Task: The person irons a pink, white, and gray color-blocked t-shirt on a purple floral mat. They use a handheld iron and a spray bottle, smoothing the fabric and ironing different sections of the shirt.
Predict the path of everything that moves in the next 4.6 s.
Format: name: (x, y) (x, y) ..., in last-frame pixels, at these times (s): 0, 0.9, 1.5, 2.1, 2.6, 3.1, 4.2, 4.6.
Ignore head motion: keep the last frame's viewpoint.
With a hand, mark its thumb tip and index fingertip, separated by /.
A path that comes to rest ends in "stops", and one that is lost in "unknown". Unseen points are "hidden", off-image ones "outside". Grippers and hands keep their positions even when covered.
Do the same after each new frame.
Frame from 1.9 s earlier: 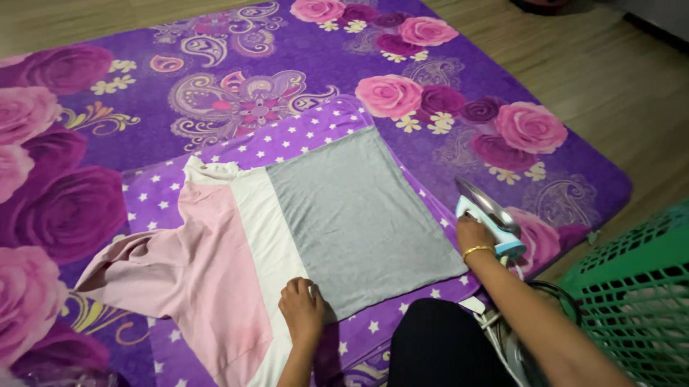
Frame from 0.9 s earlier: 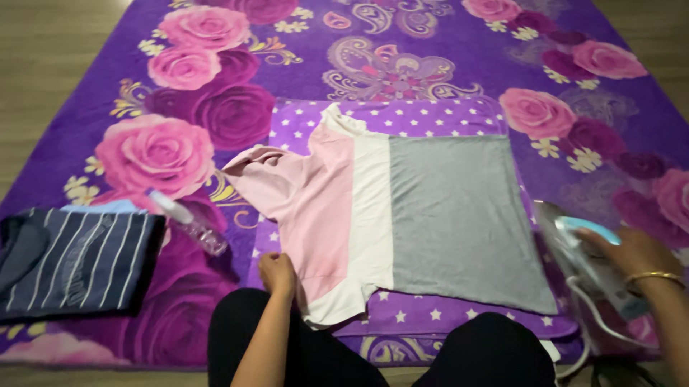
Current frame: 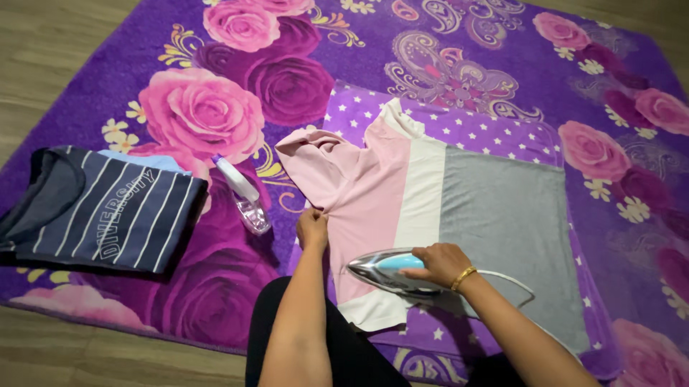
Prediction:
blue and white clothes iron: (396, 272) (376, 262) (377, 266) (373, 245) (381, 244) (397, 210) (412, 232) (421, 207)
left hand: (326, 215)/(321, 216) (330, 217)/(326, 218) (334, 208)/(329, 212) (318, 186)/(313, 193) (315, 186)/(309, 188) (346, 186)/(351, 172) (370, 205)/(364, 185) (368, 206)/(362, 186)
right hand: (403, 272)/(421, 261) (379, 261)/(399, 250) (381, 268)/(401, 255) (377, 248)/(399, 240) (383, 241)/(405, 238) (393, 199)/(412, 207) (411, 222)/(431, 230) (420, 191)/(438, 206)

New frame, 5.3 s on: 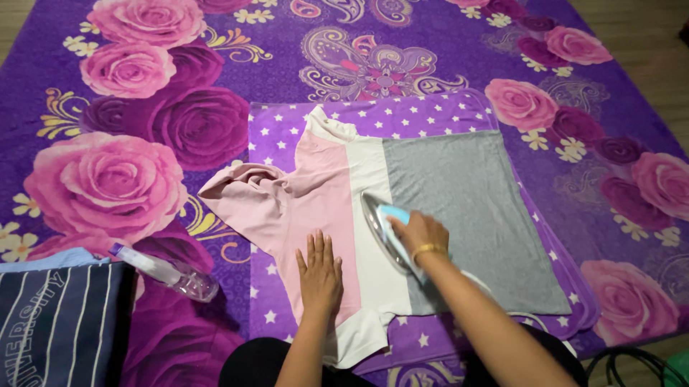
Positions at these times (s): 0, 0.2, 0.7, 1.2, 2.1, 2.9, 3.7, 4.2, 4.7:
blue and white clothes iron: (392, 234) (397, 232) (420, 271) (532, 266) (451, 302) (557, 290) (509, 300) (445, 286) (420, 297)
left hand: (339, 259)/(326, 236) (338, 258)/(326, 235) (346, 263)/(335, 244) (397, 298)/(386, 274) (375, 313)/(374, 314) (366, 324)/(363, 317) (370, 329)/(365, 317) (385, 330)/(365, 316) (292, 293)/(271, 289)
right hand: (388, 219)/(407, 228) (393, 221)/(411, 222) (415, 264)/(435, 259) (533, 250)/(548, 257) (451, 304)/(463, 288) (555, 277)/(563, 275) (515, 304)/(526, 289) (441, 280)/(459, 277) (416, 298)/(434, 287)

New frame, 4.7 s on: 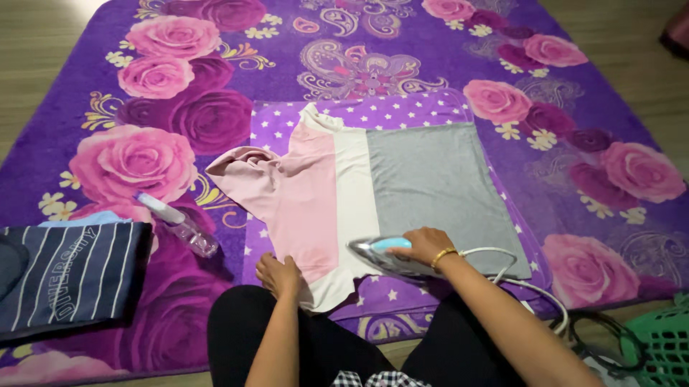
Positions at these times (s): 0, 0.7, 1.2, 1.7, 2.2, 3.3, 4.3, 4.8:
blue and white clothes iron: (394, 256) (387, 258) (377, 262) (376, 258) (371, 261) (321, 256) (312, 232) (322, 260)
left hand: (288, 257)/(270, 254) (294, 258)/(283, 253) (298, 263)/(282, 253) (297, 263)/(285, 252) (299, 267)/(288, 257) (278, 218)/(271, 219) stops
right hand: (389, 254)/(408, 250) (382, 251)/(403, 254) (374, 255)/(398, 254) (372, 249)/(393, 248) (369, 254)/(391, 251) (321, 257)/(340, 244) (308, 227)/(330, 221) (323, 260)/(344, 247)

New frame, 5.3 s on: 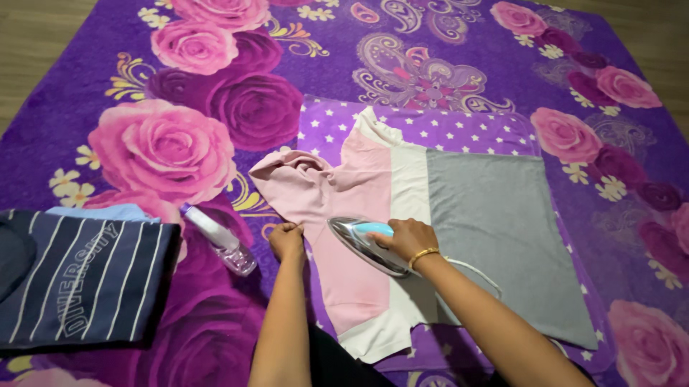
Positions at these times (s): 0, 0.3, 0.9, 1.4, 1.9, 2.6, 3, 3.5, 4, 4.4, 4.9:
blue and white clothes iron: (371, 245) (413, 244) (547, 256) (521, 290) (441, 301) (522, 284) (584, 271) (604, 280) stops
pink, white and gray hooded t-shirt: (427, 217) (427, 217) (427, 217) (427, 217) (427, 217) (427, 217) (427, 217) (427, 217) (423, 223) (422, 216) (436, 249)
left hand: (301, 228)/(296, 228) (288, 231)/(279, 226) (389, 256)/(378, 233) (391, 266)/(377, 241) (383, 283)/(370, 259) (380, 283)/(367, 257) (419, 268)/(410, 244) (438, 276)/(432, 248) (400, 311)/(404, 286) (367, 279)/(368, 275) (399, 326)/(392, 313)
right hand: (369, 237)/(393, 235) (415, 232)/(435, 237) (564, 229)/(577, 254) (537, 285)/(544, 284) (455, 307)/(470, 294) (536, 275)/(548, 278) (598, 264)/(621, 265) (570, 282)/(566, 267) (477, 299)/(475, 292) (516, 276)/(513, 276) (573, 313)/(570, 311)

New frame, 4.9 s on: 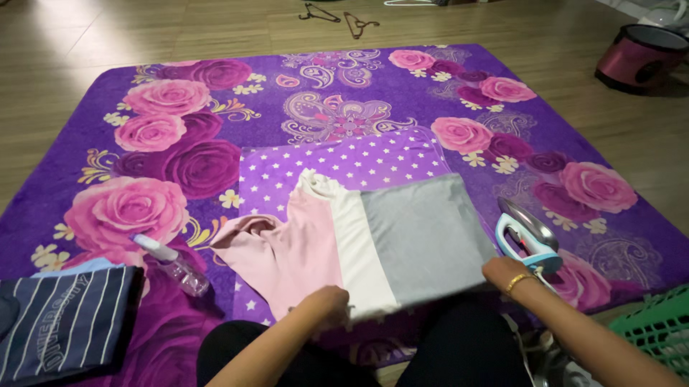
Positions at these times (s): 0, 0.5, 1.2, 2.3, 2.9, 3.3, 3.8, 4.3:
pink, white and gray hooded t-shirt: (368, 249) (383, 289) (369, 273) (385, 275) (383, 280) (386, 290) stops
left hand: (343, 319)/(338, 311) (328, 274)/(322, 267) (296, 264)/(273, 272) (321, 218)/(320, 207) (321, 217)/(309, 185) (317, 220)/(306, 203) (320, 222)/(306, 203) (397, 249)/(389, 228)
right hand: (497, 275)/(497, 275) (463, 294)/(453, 283) (317, 200)/(321, 193) (345, 192)/(343, 191) (346, 188)/(344, 184) (327, 229)/(329, 208) (370, 218)/(372, 214) (495, 240)/(494, 240)

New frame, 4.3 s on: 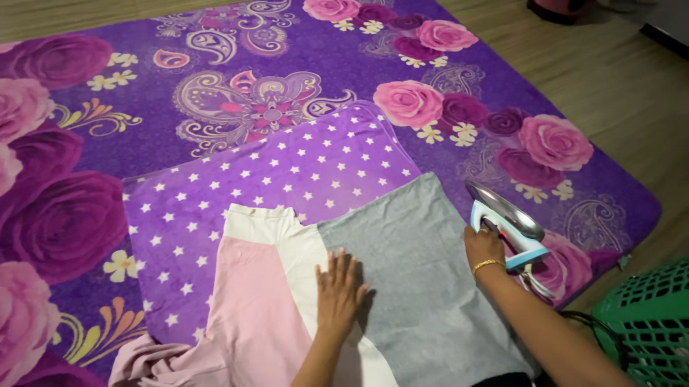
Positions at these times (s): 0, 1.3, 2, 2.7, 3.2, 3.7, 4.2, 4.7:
blue and white clothes iron: (506, 228) (283, 313) (253, 296) (258, 295) (272, 331) (253, 308) (265, 332) (308, 300)
left hand: (368, 284)/(353, 257) (199, 341)/(191, 339) (219, 331)/(221, 329) (212, 333)/(216, 333) (209, 331)/(216, 332) (210, 328)/(215, 329) (207, 327)/(212, 330) (209, 308)/(205, 323)
right hand: (475, 238)/(474, 237) (265, 309)/(258, 285) (221, 295)/(228, 272) (228, 292)/(235, 271) (243, 338)/(246, 313) (226, 310)/(228, 289) (244, 340)/(236, 319) (287, 300)/(285, 279)

